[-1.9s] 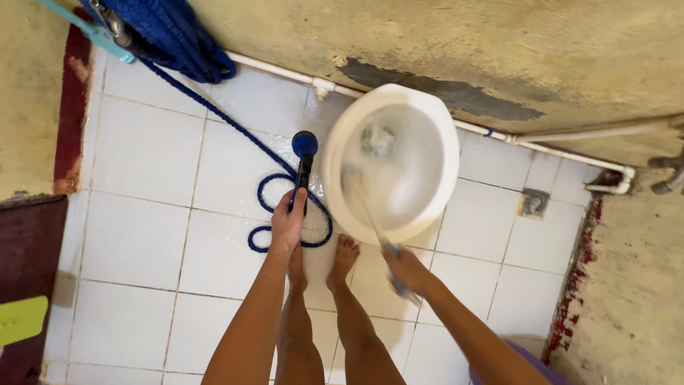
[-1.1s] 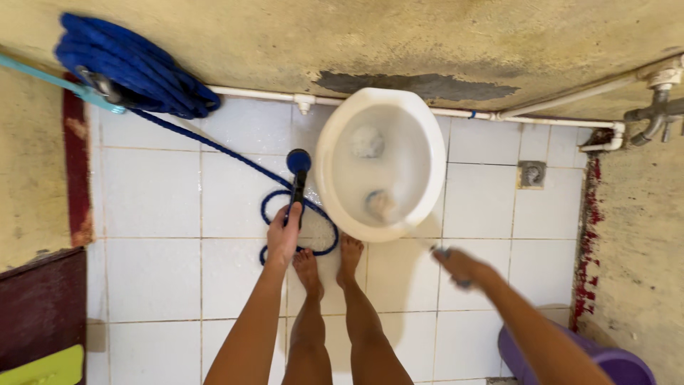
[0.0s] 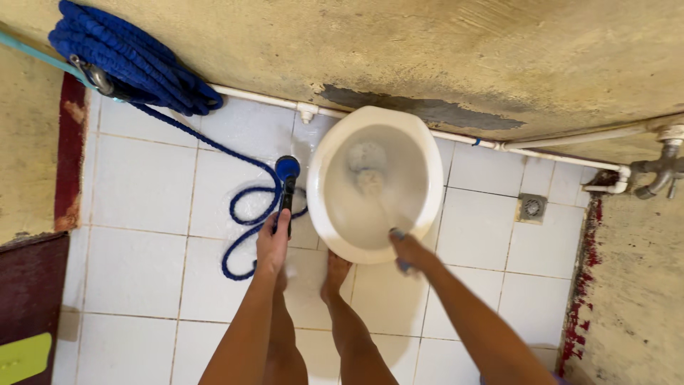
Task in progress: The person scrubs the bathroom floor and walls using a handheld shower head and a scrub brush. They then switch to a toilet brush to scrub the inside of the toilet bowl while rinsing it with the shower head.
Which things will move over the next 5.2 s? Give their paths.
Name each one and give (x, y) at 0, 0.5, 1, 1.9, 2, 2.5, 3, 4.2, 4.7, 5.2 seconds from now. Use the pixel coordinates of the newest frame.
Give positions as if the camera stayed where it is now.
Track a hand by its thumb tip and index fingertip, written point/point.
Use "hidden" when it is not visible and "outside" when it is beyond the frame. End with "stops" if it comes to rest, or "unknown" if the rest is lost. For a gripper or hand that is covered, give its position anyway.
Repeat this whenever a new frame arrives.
blue and black hose spray nozzle: (286, 192) (298, 183) (262, 168) (254, 253) (244, 262) (236, 274) (252, 248) (238, 253) (268, 219) (273, 206)
white toilet brush with blue grip: (387, 218) (393, 191) (386, 199) (373, 209) (380, 209) (373, 188) (369, 191) (352, 253) (363, 173) (354, 177)
left hand: (286, 210)/(284, 213) (293, 201)/(294, 206) (267, 192)/(262, 191) (248, 239)/(271, 234) (238, 247)/(262, 235) (256, 256)/(264, 264) (266, 236)/(275, 235) (251, 240)/(261, 246) (273, 218)/(272, 221) (281, 203)/(289, 208)
right hand: (392, 235)/(398, 252) (381, 195)/(383, 211) (379, 215)/(377, 229) (381, 224)/(395, 223) (393, 229)/(407, 227) (373, 199)/(369, 211) (368, 211)/(366, 224) (362, 269)/(371, 282) (361, 195)/(370, 208) (353, 189)/(353, 204)

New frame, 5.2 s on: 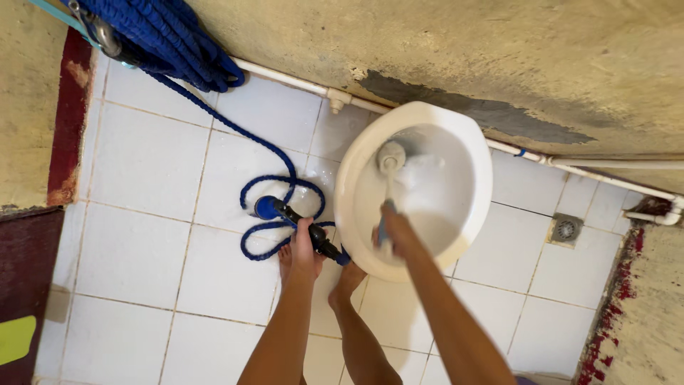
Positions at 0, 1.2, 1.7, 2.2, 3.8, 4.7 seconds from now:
blue and black hose spray nozzle: (296, 221) (274, 235) (292, 228) (292, 220) (294, 249) (294, 260)
white toilet brush with blue grip: (388, 196) (432, 213) (439, 213) (438, 213) (422, 219) (412, 191)
left hand: (307, 220)/(312, 224) (286, 233)/(292, 239) (298, 231)/(301, 241) (301, 226)/(302, 237) (309, 255)/(299, 260) (299, 260)/(298, 265)
right hand: (386, 209)/(383, 226) (432, 224)/(429, 232) (449, 218)/(436, 225) (445, 238)/(460, 236) (433, 253)/(433, 235) (410, 214)/(421, 206)

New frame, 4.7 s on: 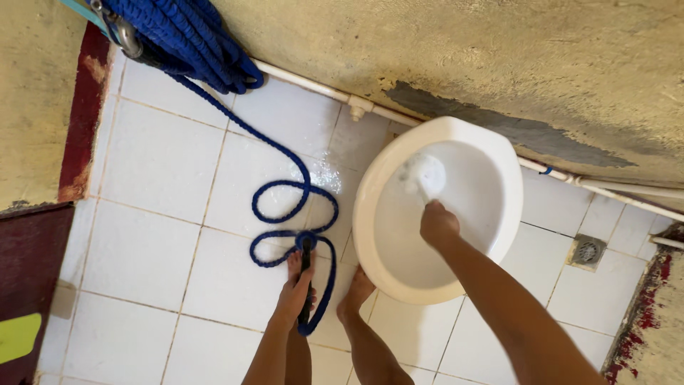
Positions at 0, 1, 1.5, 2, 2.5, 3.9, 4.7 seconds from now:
blue and black hose spray nozzle: (306, 267) (322, 265) (305, 250) (302, 257) (304, 258) (308, 243) (317, 237)
white toilet brush with blue grip: (427, 198) (415, 214) (432, 208) (430, 209) (433, 232) (407, 213) (405, 216)
left hand: (311, 268)/(310, 271) (331, 269)/(326, 275) (314, 256)/(315, 267) (311, 264)/(309, 272) (314, 267)/(311, 265) (312, 250)/(315, 257) (322, 241)/(324, 252)
right hand: (425, 222)/(437, 214) (397, 234)/(397, 240) (428, 219)/(430, 222) (429, 241)/(441, 223) (435, 286)/(452, 261) (389, 243)/(403, 245) (396, 234)/(402, 240)

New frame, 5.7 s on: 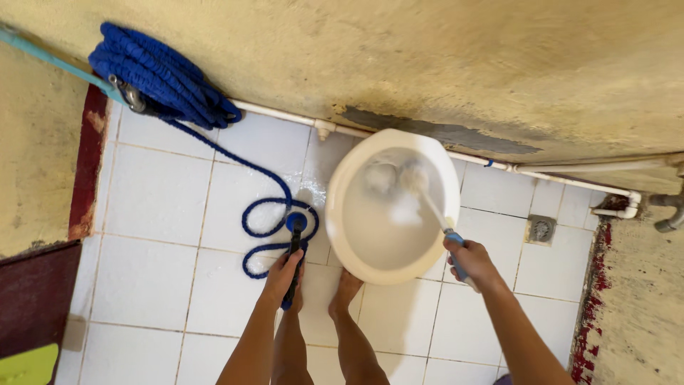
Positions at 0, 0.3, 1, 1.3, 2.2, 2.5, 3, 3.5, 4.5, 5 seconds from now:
blue and black hose spray nozzle: (294, 249) (301, 248) (299, 258) (294, 252) (296, 323) (304, 344) (321, 287) (325, 291) (335, 289) (332, 293)
white toilet brush with blue grip: (440, 222) (459, 234) (429, 226) (391, 195) (357, 250) (348, 243) (352, 277) (352, 285) stops
left hand: (301, 251)/(301, 263) (304, 254)/(304, 264) (307, 259)/(303, 271) (301, 252)/(300, 263) (285, 344)/(288, 331) (291, 370)/(295, 353) (312, 303)/(316, 305) (320, 296)/(323, 301) (331, 291)/(333, 298) (329, 290)/(334, 300)
right hand: (445, 241)/(447, 248) (462, 251)/(467, 259) (440, 270)/(449, 270) (394, 211)/(405, 213) (358, 263)/(348, 269) (350, 252)/(339, 260) (355, 294)/(341, 298) (353, 307)/(335, 314) (354, 319)/(347, 322) (363, 319)/(343, 320)

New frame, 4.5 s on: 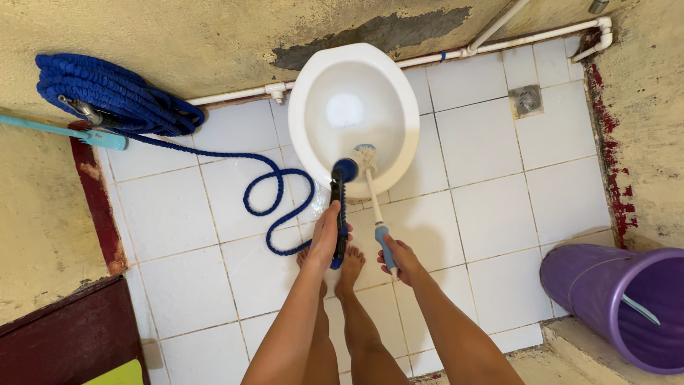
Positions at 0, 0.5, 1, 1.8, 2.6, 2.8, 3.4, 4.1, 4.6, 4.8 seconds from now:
blue and black hose spray nozzle: (340, 201) (339, 205) (327, 200) (329, 183) (331, 190) (310, 172) (282, 145) (272, 133) (284, 137) (285, 149)
white toilet brush with blue grip: (376, 211) (375, 208) (375, 210) (376, 209) (370, 210) (363, 212) (316, 213) (306, 203) (309, 201) (313, 204)
left hand: (334, 201)/(345, 213) (331, 200)/(346, 213) (324, 192)/(334, 207) (319, 185)/(339, 193) (319, 183)/(338, 198) (303, 164)/(319, 182) (273, 134)/(282, 163) (263, 123)/(276, 152) (282, 123)/(286, 154) (287, 124)/(288, 157)
right hand: (386, 236)/(384, 244) (394, 233)/(377, 242) (388, 232)/(380, 242) (389, 234)/(375, 245) (382, 239)/(368, 251) (373, 243)/(360, 255) (298, 256)/(303, 260) (276, 255)/(295, 259) (276, 249)/(296, 251) (279, 251)/(300, 252)

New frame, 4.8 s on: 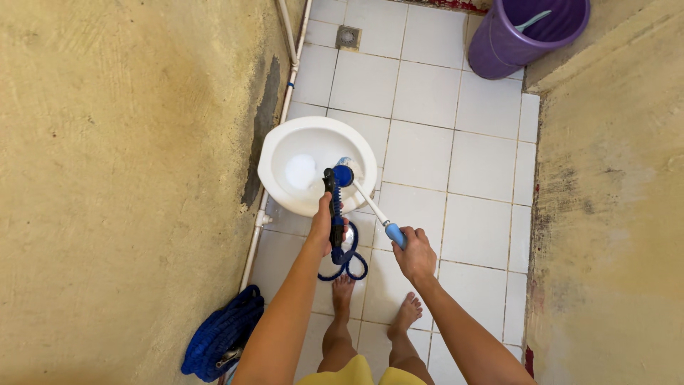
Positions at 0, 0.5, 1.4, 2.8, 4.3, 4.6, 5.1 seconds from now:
blue and black hose spray nozzle: (337, 203) (332, 192) (447, 258) outside outside outside outside
white toilet brush with blue grip: (375, 209) (375, 207) (498, 281) outside outside stops
left hand: (325, 192)/(341, 205) (322, 183)/(338, 196) (457, 257)/(442, 268) outside outside outside outside
right hand: (394, 245)/(401, 232) (394, 245)/(402, 233) (505, 309)/(495, 297) outside outside outside outside

